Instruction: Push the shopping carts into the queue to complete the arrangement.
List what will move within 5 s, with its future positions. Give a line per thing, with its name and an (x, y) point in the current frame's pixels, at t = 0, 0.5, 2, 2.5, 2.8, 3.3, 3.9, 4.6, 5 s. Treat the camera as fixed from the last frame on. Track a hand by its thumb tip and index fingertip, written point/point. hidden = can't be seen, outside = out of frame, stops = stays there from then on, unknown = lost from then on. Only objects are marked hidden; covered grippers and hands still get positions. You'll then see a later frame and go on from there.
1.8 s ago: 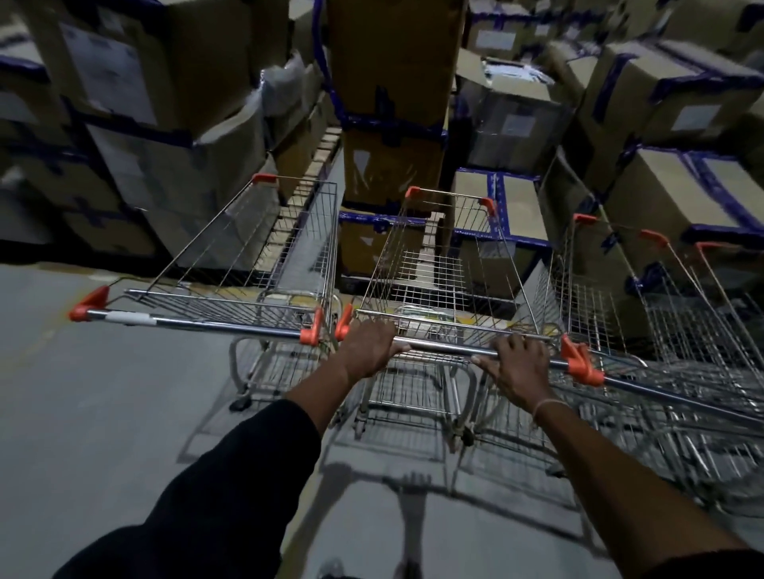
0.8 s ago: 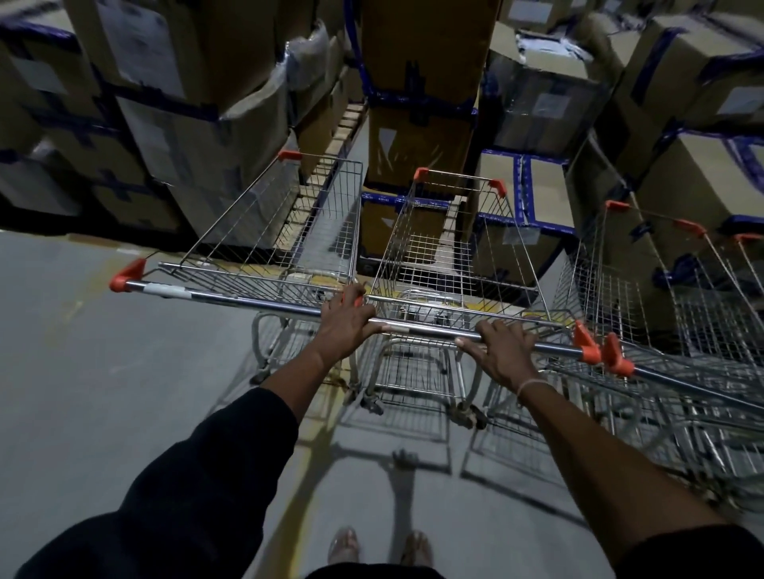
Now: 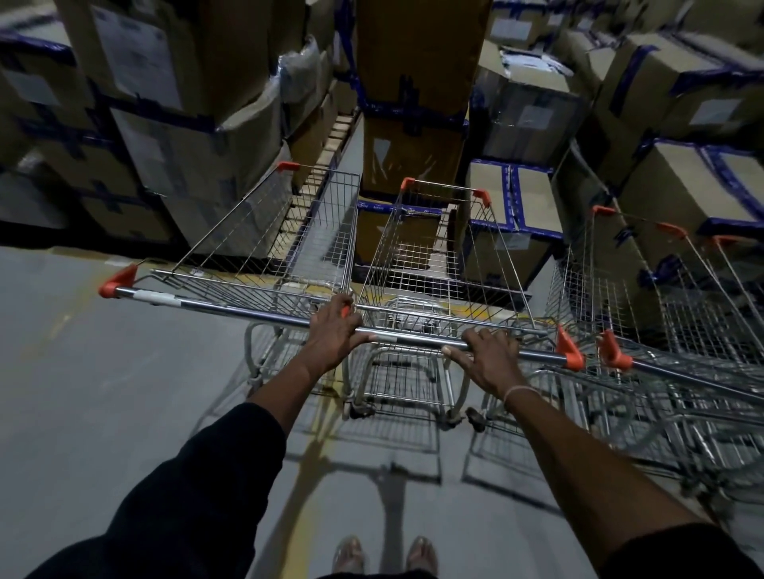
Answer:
wire shopping cart with orange trim: (647, 322) (647, 322) (659, 325) (633, 318) (638, 319) (635, 324) (607, 322) stops
left hand: (374, 335)/(359, 332) (391, 336)/(365, 328) (650, 366)/(621, 353) (631, 367)/(605, 357) (644, 371)/(621, 355) (654, 382)/(632, 370) (635, 380)/(611, 371) (681, 389)/(622, 363) outside
right hand: (448, 343)/(460, 341) (448, 353)/(463, 347) (718, 383)/(719, 382) (703, 377)/(702, 380) (718, 382)/(712, 385) (730, 392)/(721, 395) (727, 391)/(702, 389) (763, 403)/(738, 385) outside

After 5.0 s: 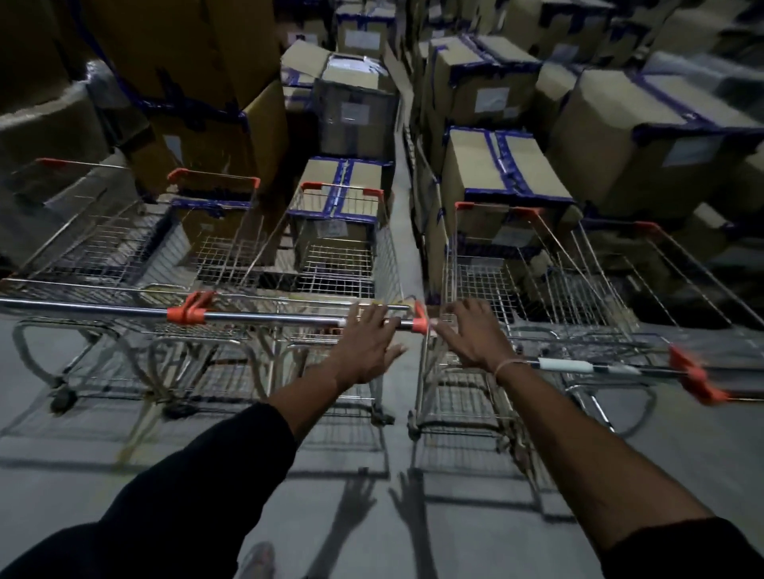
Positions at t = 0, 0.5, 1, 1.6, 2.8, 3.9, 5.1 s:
wire shopping cart with orange trim: (519, 310) (516, 316) (507, 301) (483, 295) (483, 294) stops
wire shopping cart with orange trim: (663, 322) (663, 322) (663, 322) (663, 322) (663, 322) (663, 322) (652, 309)
left hand: (404, 347)/(395, 323) (511, 369)/(497, 349) (486, 339)/(476, 331) (464, 332)/(449, 320) (483, 335)/(454, 327) (612, 356)/(600, 323) (746, 374)/(714, 365)
right hand: (433, 322)/(450, 316) (530, 364)/(539, 353) (519, 341)/(527, 342) (531, 334)/(541, 341) (537, 337)/(544, 338) (648, 336)/(645, 321) outside

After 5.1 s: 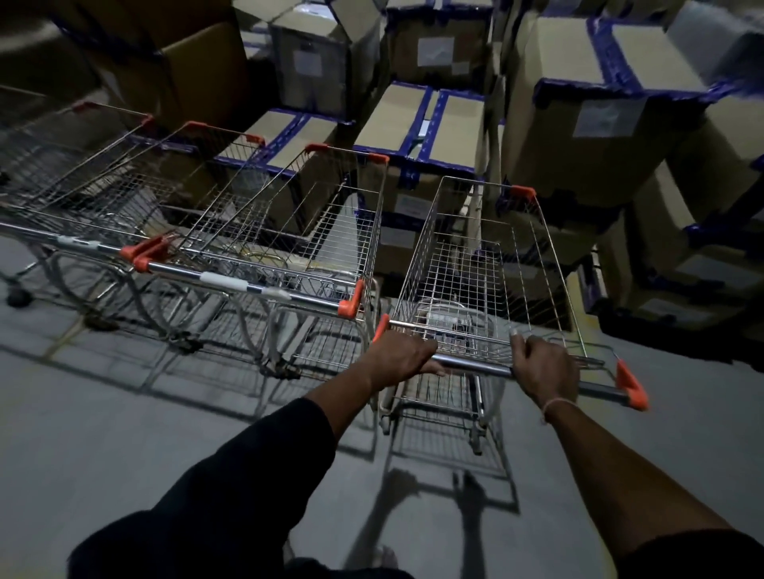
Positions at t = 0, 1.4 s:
wire shopping cart with orange trim: (483, 298) (470, 281)
left hand: (442, 369)/(421, 353) (385, 326)/(377, 291)
right hand: (515, 331)/(526, 359) (415, 334)/(427, 329)

